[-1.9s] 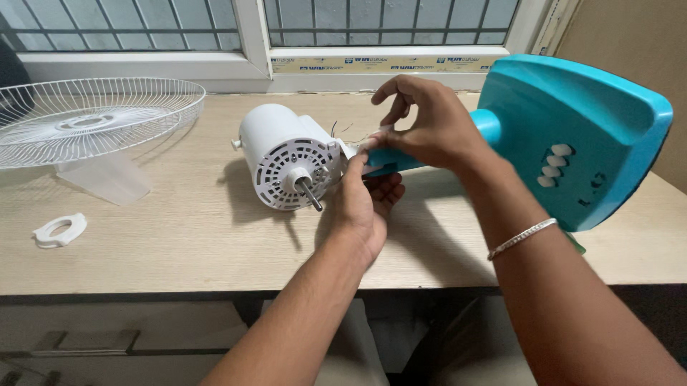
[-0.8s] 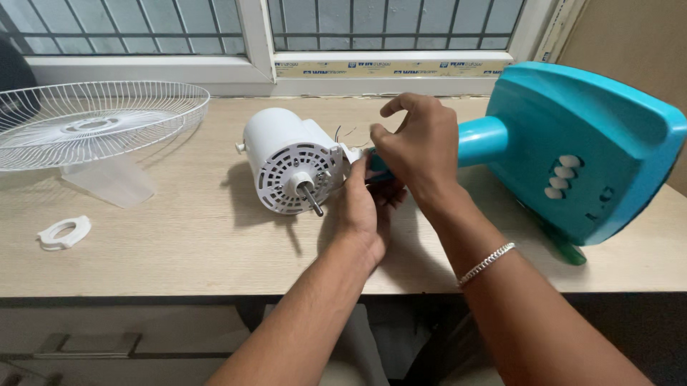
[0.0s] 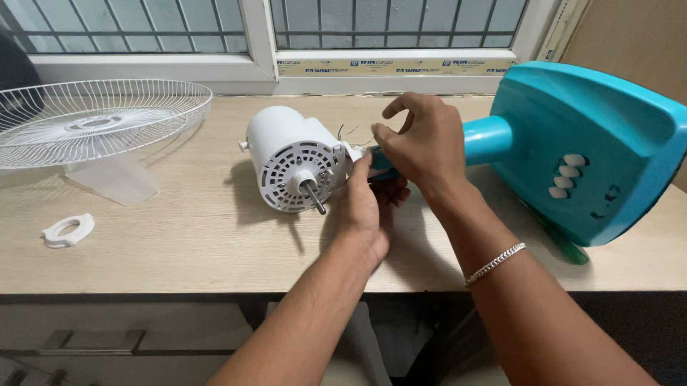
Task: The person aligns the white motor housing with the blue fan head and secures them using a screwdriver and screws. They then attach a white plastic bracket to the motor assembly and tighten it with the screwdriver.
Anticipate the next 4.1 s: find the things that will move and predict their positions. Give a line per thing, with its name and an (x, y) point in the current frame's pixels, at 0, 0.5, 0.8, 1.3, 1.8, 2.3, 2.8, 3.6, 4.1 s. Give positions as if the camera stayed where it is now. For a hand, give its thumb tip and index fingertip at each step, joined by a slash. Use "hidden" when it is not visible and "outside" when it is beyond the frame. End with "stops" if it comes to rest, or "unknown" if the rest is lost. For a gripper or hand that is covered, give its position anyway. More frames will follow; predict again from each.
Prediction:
right hand: (374, 130)/(387, 111) (384, 152)/(382, 112) (368, 134)/(385, 115) (401, 141)/(372, 129) (374, 132)/(393, 100) (398, 147)/(374, 123) (393, 146)/(381, 126) (372, 149)/(397, 97) (365, 136)/(389, 110)

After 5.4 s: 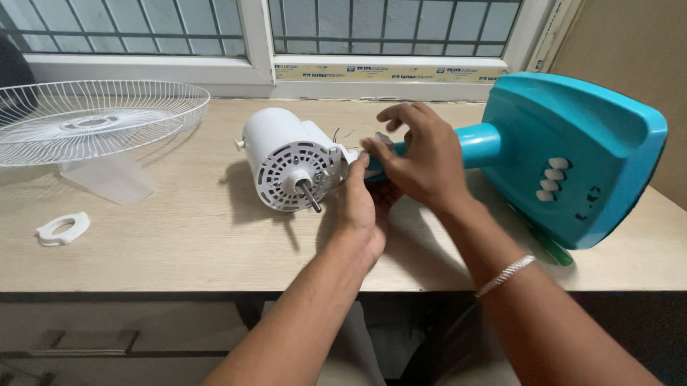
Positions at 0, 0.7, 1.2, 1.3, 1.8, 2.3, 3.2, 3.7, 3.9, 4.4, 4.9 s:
blue fan stand with base: (537, 152) (538, 149) (538, 150) (543, 150) (542, 156) (542, 153) (540, 149) (547, 138) (543, 142) (538, 141) (535, 138)
left hand: (363, 155)/(382, 161) (364, 153)/(378, 161) (368, 153)/(380, 160) (368, 153)/(379, 160) (365, 156)/(383, 164) (367, 157)/(380, 165) (361, 155)/(378, 164) (352, 152)/(363, 165) (358, 156)/(361, 166) (356, 163)/(359, 184) (366, 169)/(375, 197)
right hand: (368, 142)/(380, 118) (384, 147)/(371, 137) (377, 149)/(377, 138) (376, 148)/(378, 138) (366, 137)/(379, 118) (385, 154)/(365, 145) (371, 163)/(379, 138) (413, 187)/(411, 125) (440, 195)/(421, 133) (449, 186)/(413, 133) (446, 184)/(414, 135)

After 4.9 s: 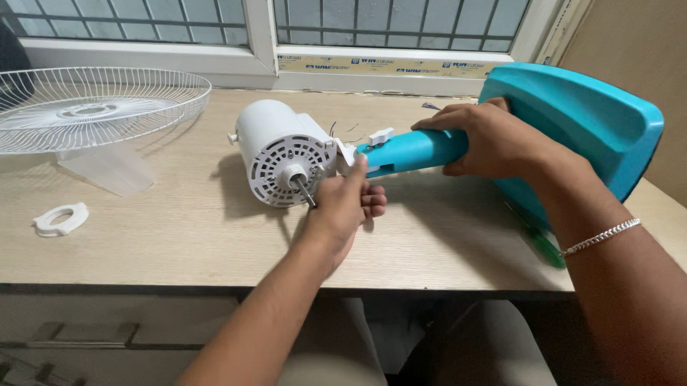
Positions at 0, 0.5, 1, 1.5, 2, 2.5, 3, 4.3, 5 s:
white fan motor housing: (281, 152) (270, 140) (274, 142) (274, 142) (273, 139) (273, 141) (273, 142) (287, 148) (281, 147)
blue fan stand with base: (539, 131) (541, 131) (537, 142) (534, 144) (531, 143) stops
left hand: (366, 161)/(375, 189) (388, 160)/(361, 131) (370, 189)/(329, 161) (347, 191)/(333, 159) (342, 193)/(338, 152) (349, 194)/(331, 162) (343, 195)/(339, 152) (357, 144)/(368, 153) (361, 149)/(368, 159)
right hand: (447, 177)/(416, 127) (436, 186)/(419, 128) (425, 179)/(407, 139) (425, 159)/(408, 141) (417, 159)/(399, 135) (416, 160)/(398, 135) (416, 161)/(399, 137) (484, 230)/(476, 206) (461, 218)/(445, 208)

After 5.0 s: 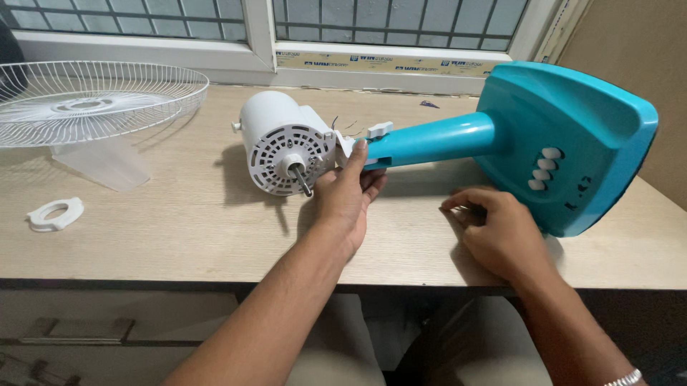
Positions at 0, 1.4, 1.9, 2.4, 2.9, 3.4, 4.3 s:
white fan motor housing: (280, 143) (298, 124) (293, 146) (287, 154) (289, 181) (286, 178) (300, 124)
blue fan stand with base: (526, 139) (538, 126) (540, 63) (489, 115) (482, 112) (483, 112) (514, 95)
white plastic wing knob: (379, 130) (389, 106) hidden hidden hidden hidden (395, 109)
left hand: (360, 144)/(366, 155) (307, 113)/(312, 121) (299, 36)/(302, 64) (300, 75)/(304, 85) (299, 116)/(302, 128) (295, 101)/(299, 130) (276, 34)/(282, 41)
right hand: (459, 214)/(443, 204) (445, 130)/(439, 128) (469, 59)/(455, 81) (434, 101)/(433, 128) (426, 108)/(427, 133) (431, 112)/(427, 120) (441, 78)/(441, 86)

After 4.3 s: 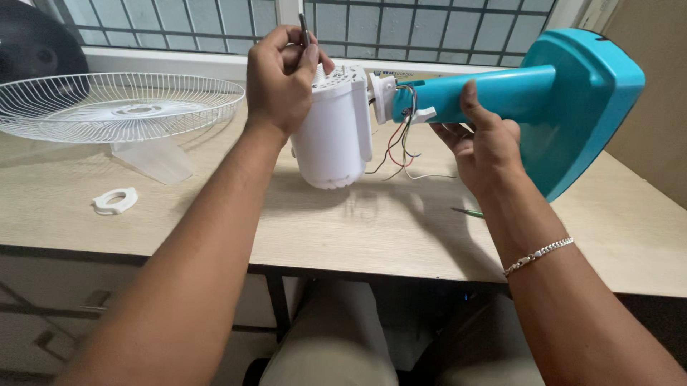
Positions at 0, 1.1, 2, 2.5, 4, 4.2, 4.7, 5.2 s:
white fan motor housing: (331, 127) (336, 133) (350, 148) (350, 148) (340, 132) (348, 136) (348, 153) (349, 153)
blue fan stand with base: (539, 101) (547, 104) (547, 104) (547, 104) (548, 93) (543, 90) (564, 57) (572, 72)
white plastic wing knob: (423, 114) (421, 119) (421, 119) (421, 119) (437, 129) (440, 134) hidden hidden
left hand: (314, 44)/(319, 50) (325, 58)/(299, 49) (375, 75)/(378, 70) (413, 148)/(411, 141) (375, 161)/(308, 101) (379, 167)/(317, 101) (373, 159)/(326, 113) (373, 157)/(323, 110)
right hand: (467, 85)/(465, 94) (474, 149)/(484, 147) (433, 119)/(423, 107) (524, 69)/(540, 53) (542, 38)/(522, 82) (534, 50)/(522, 83) (552, 63)/(541, 55) (578, 52)/(547, 64)

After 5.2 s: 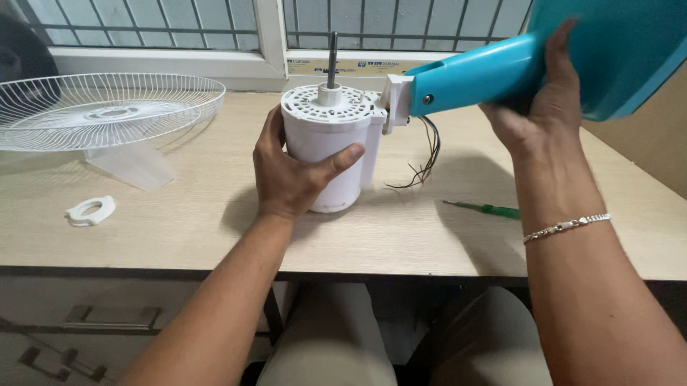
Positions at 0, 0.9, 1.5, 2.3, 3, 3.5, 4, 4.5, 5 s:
white fan motor housing: (333, 147) (308, 137) (334, 123) (349, 136) (388, 133) (451, 147) (468, 139) (466, 149) (490, 140)
blue fan stand with base: (558, 56) (538, 85) (487, 61) (446, 47) (417, 31) (435, 49) (418, 45) (324, 57) (291, 66)
white plastic wing knob: hidden (403, 102) (421, 81) (420, 99) hidden hidden hidden hidden hidden
left hand: (359, 151)/(306, 104) (327, 123)/(278, 105) (379, 155)/(280, 110) (405, 174)/(302, 110) (450, 182)/(341, 100) (361, 136)/(367, 96) (416, 97)/(451, 66) (379, 104)/(390, 68) (391, 117)/(379, 79)
right hand: (563, 34)/(533, 49) (532, 64)/(511, 68) (497, 60)/(473, 89) (439, 75)/(437, 71) (437, 63)/(429, 82) (414, 152)/(516, 76) (450, 154)/(502, 95) (485, 142)/(518, 91) (520, 155)/(537, 64)

